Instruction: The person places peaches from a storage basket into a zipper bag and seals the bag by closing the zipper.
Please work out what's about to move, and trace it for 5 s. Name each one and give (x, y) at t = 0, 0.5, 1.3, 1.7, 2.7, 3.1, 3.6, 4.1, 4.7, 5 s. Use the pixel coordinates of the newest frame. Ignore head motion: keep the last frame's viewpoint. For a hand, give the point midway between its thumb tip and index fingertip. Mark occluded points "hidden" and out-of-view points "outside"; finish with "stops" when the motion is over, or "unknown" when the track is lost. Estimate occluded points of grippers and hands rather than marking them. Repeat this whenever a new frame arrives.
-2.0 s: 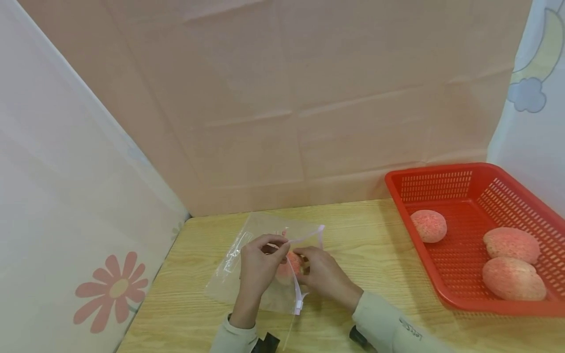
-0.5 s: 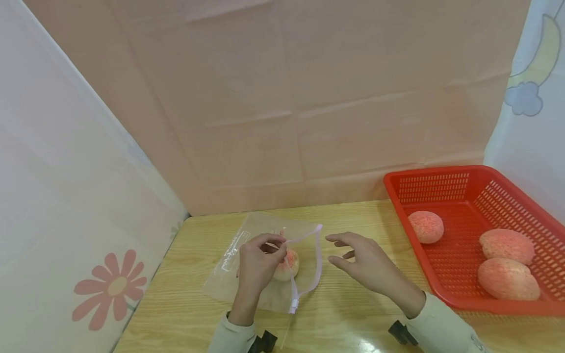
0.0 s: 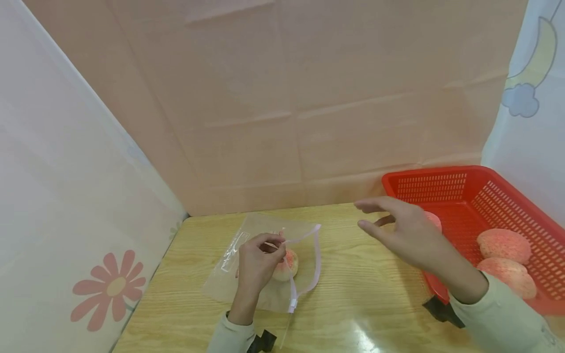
pink peach: (431, 222) (431, 222) (423, 226) (423, 226) (420, 226) (420, 220) (420, 213) (419, 210) (420, 205) (420, 202)
right hand: (361, 219) (402, 202) (420, 220) (420, 225) (417, 229) (418, 223) (421, 215) (421, 212) (423, 207) (422, 204)

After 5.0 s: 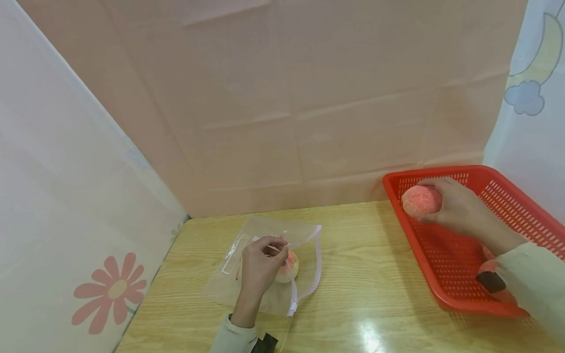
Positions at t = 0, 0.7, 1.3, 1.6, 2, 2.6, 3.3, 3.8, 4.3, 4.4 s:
pink peach: (421, 202) (408, 202) (393, 208) (388, 212) (382, 219) (362, 233) (348, 246) (338, 251) (330, 255) (328, 256)
right hand: (424, 204) (413, 203) (396, 212) (391, 215) (383, 222) (365, 237) (350, 249) (339, 254) (332, 259) (330, 259)

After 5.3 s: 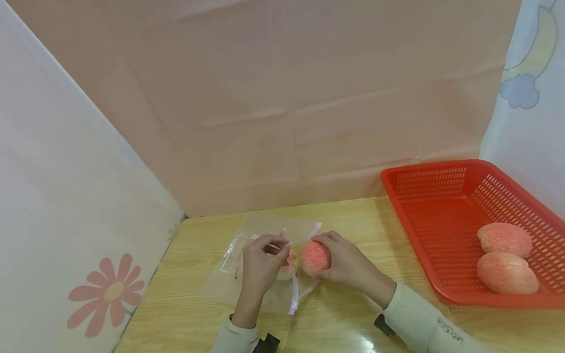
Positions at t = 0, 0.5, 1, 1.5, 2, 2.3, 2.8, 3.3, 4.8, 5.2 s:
pink peach: (315, 258) (315, 262) (313, 262) (309, 261) (308, 261) (307, 260) (306, 262) (307, 265) (300, 266) (299, 268)
right hand: (318, 261) (317, 264) (315, 264) (313, 262) (311, 263) (310, 264) (309, 267) (310, 270) (304, 271) (303, 271)

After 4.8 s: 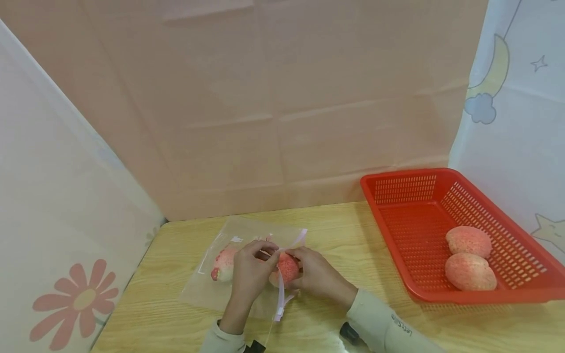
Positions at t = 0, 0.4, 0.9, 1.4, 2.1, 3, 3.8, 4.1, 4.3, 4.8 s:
pink peach: (284, 269) (283, 270) (282, 270) (281, 270) (279, 271) (274, 276) stops
right hand: (288, 273) (287, 273) (284, 272) (287, 273) (282, 273) (288, 272) (334, 260) (354, 255) (385, 246) (442, 255)

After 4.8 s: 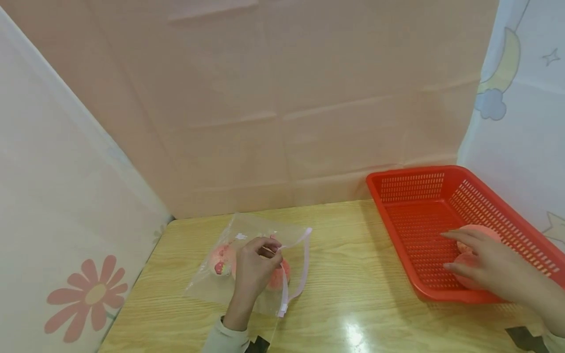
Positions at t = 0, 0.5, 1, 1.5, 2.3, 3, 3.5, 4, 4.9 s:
pink peach: (470, 269) (474, 271) (469, 270) (461, 269) (447, 264) (436, 249) (430, 245) (424, 239) (405, 234)
right hand: (449, 255) (477, 266) (473, 267) (463, 267) (449, 263) (441, 251) (434, 247) (427, 241) (406, 236)

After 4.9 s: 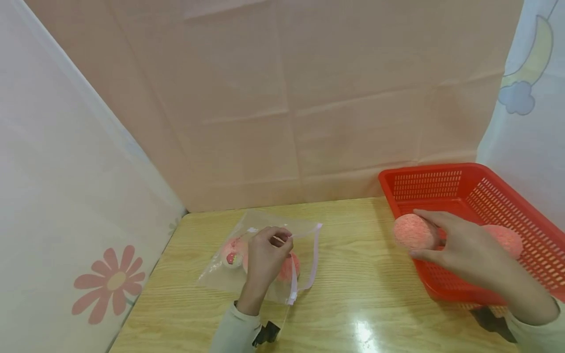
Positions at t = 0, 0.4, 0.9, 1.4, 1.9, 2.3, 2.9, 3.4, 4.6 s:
pink peach: (414, 233) (399, 238) (365, 248) (338, 249) (321, 251) (314, 250) (311, 248) stops
right hand: (417, 235) (402, 239) (369, 249) (342, 252) (325, 252) (319, 251) (316, 250) (313, 253) (312, 255)

